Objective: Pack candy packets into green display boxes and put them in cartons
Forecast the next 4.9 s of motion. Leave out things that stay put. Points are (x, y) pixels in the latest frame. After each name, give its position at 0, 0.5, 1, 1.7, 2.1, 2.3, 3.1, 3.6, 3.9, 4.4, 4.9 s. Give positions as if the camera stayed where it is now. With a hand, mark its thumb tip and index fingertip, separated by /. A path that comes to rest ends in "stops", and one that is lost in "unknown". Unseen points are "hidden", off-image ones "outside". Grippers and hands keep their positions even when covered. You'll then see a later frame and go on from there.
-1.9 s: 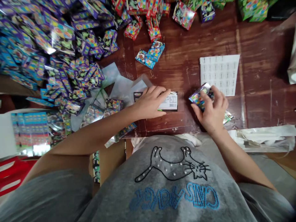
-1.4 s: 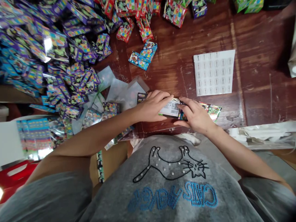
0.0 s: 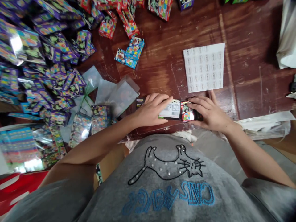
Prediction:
clear candy sleeve with green-black card: (160, 109) (159, 109) (161, 110) (163, 106) (172, 111) (168, 112) (165, 110) (169, 109) (179, 110) stops
green candy packet: (196, 114) (194, 111) (203, 114) (187, 103) (178, 89) hidden hidden hidden hidden hidden hidden
left hand: (166, 119)/(175, 98) (167, 120)/(174, 98) (168, 121)/(176, 100) (171, 118)/(175, 93) (173, 101)/(170, 83) (169, 101)/(166, 87) (164, 90)/(164, 91) (170, 94)/(169, 93) (185, 92)/(183, 93) (185, 91)/(185, 91) (183, 98)/(183, 91)
right hand: (188, 123)/(185, 105) (184, 120)/(186, 100) (199, 127)/(203, 97) (189, 120)/(188, 96) (187, 97)/(182, 90) (183, 97)/(179, 90) (175, 92)/(175, 92) (188, 87)/(184, 84) (204, 49)/(196, 39) (212, 54)/(211, 60) (191, 95)/(184, 77)

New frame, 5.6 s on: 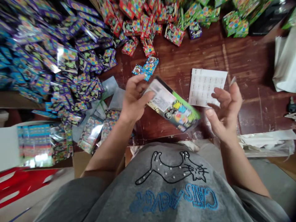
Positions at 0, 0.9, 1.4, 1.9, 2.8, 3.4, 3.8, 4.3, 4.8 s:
clear candy sleeve with green-black card: (172, 105) (162, 123) (159, 127) (160, 129) (137, 132) (110, 132) (103, 144) (107, 137) (122, 151)
clear sleeve filled with candy packets: (110, 125) (110, 125) (110, 125) (110, 125) (110, 125) (110, 125) (110, 125) (121, 136) (120, 143)
clear sleeve filled with candy packets: (125, 132) (125, 132) (125, 132) (125, 132) (125, 132) (125, 132) (125, 132) (125, 132) (114, 140)
left hand: (159, 94)/(151, 81) (161, 120)/(155, 99) (153, 113)/(152, 109) (157, 114)/(157, 114) (125, 134)/(122, 126) (94, 150)/(98, 146) unknown
right hand: (200, 114)/(222, 83) (169, 117)/(188, 91) (167, 115)/(180, 87) (166, 115)/(178, 86) (145, 115)/(142, 110) (110, 114)/(112, 109) (111, 132)/(107, 134) (116, 133)/(94, 118) (130, 144)/(121, 137)

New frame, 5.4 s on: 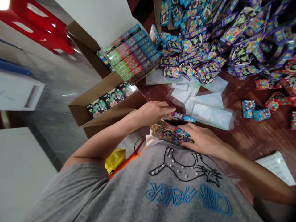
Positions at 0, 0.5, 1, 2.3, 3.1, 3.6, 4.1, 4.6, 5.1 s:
clear candy sleeve with green-black card: (171, 136) (185, 139) (184, 138) (113, 43) (111, 44) (117, 50) stops
clear sleeve filled with candy packets: (179, 117) (186, 124) (184, 124) (106, 27) (105, 29) (112, 43) (117, 39) (111, 39) (112, 38)
clear sleeve filled with candy packets: (172, 131) (185, 134) (184, 134) (109, 37) (108, 38) (113, 45) (113, 45) (113, 45) (116, 46)
clear sleeve filled with candy packets: (173, 126) (185, 129) (184, 129) (108, 32) (108, 34) (115, 48) (120, 44) (115, 44) (115, 43)
left hand: (169, 114)/(176, 111) (167, 145)/(180, 120) (171, 139)/(164, 119) (127, 58)/(124, 55) unknown
right hand: (184, 142)/(177, 127) (192, 140)/(209, 114) (190, 142)/(205, 115) (124, 41)/(108, 18) outside/(116, 9) (124, 19)/(132, 23) (124, 26)/(126, 1) (143, 12)/(146, 24) (132, 20)/(139, 36)

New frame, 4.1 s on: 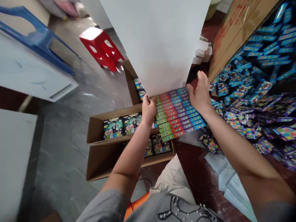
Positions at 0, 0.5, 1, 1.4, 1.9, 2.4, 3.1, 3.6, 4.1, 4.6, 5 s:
clear candy sleeve with green-black card: hidden hidden hidden hidden hidden hidden (172, 97) (254, 136) outside outside outside
left hand: (156, 95)/(154, 93) (150, 105)/(147, 101) (158, 111)/(154, 105) (158, 112)/(155, 108) (157, 111)/(153, 107) (159, 112)/(154, 103) (178, 116)/(176, 107) (165, 109)/(169, 107) outside outside outside
right hand: (184, 90)/(192, 75) (206, 89)/(200, 91) (192, 87)/(190, 95) (193, 90)/(192, 98) (193, 89)/(191, 98) (192, 90)/(194, 100) (187, 96)/(184, 88) outside/(292, 175) outside outside outside

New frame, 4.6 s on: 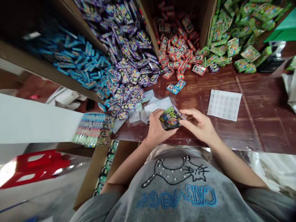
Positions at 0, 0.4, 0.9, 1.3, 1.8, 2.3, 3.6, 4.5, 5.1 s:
clear candy sleeve with green-black card: (167, 118) (169, 120) (172, 113) (172, 110) (174, 108) (161, 112) (162, 115) (174, 120) (177, 124)
purple candy packet: hidden hidden hidden hidden hidden hidden hidden (188, 119) (194, 125)
left hand: (176, 126)/(164, 111) (174, 128)/(163, 118) (175, 119)/(168, 105) (175, 117)/(172, 102) (176, 113)/(175, 100) (167, 114)/(159, 105) (168, 123)/(164, 107) (176, 129)/(176, 112) (176, 131)/(179, 117)
right hand: (180, 122)/(178, 113) (181, 124)/(181, 123) (189, 104)/(189, 106) (188, 105)/(187, 109) (191, 102)/(188, 103) (180, 102)/(179, 103) (174, 112)/(173, 112) (189, 117)/(192, 116) (196, 126)/(197, 127)

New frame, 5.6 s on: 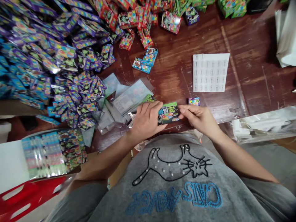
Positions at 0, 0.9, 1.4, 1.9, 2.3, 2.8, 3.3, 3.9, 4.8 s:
clear candy sleeve with green-black card: (160, 115) (166, 117) (170, 116) (177, 114) (165, 110) (163, 111) (165, 113) (156, 109) (155, 114)
purple candy packet: (194, 102) (194, 102) (194, 102) (194, 102) (194, 102) (198, 106) (188, 108) (182, 112) (171, 110)
blue candy packet: hidden hidden hidden hidden (212, 106) (209, 108) (203, 108) (197, 114) (187, 108)
left hand: (166, 122)/(164, 104) (174, 121)/(179, 112) (177, 119)/(185, 110) (181, 122)/(188, 106) (167, 118)/(172, 100) (167, 120)/(168, 100) (167, 123)/(168, 101) (162, 118)/(158, 96) (161, 122)/(160, 103)
right hand: (180, 112)/(176, 110) (187, 131)/(181, 135) (190, 134)/(179, 132) (200, 130)/(185, 126) (225, 116)/(213, 113) (201, 118)/(196, 97) (195, 117)/(186, 95) (190, 121)/(183, 105) (193, 123)/(186, 102)

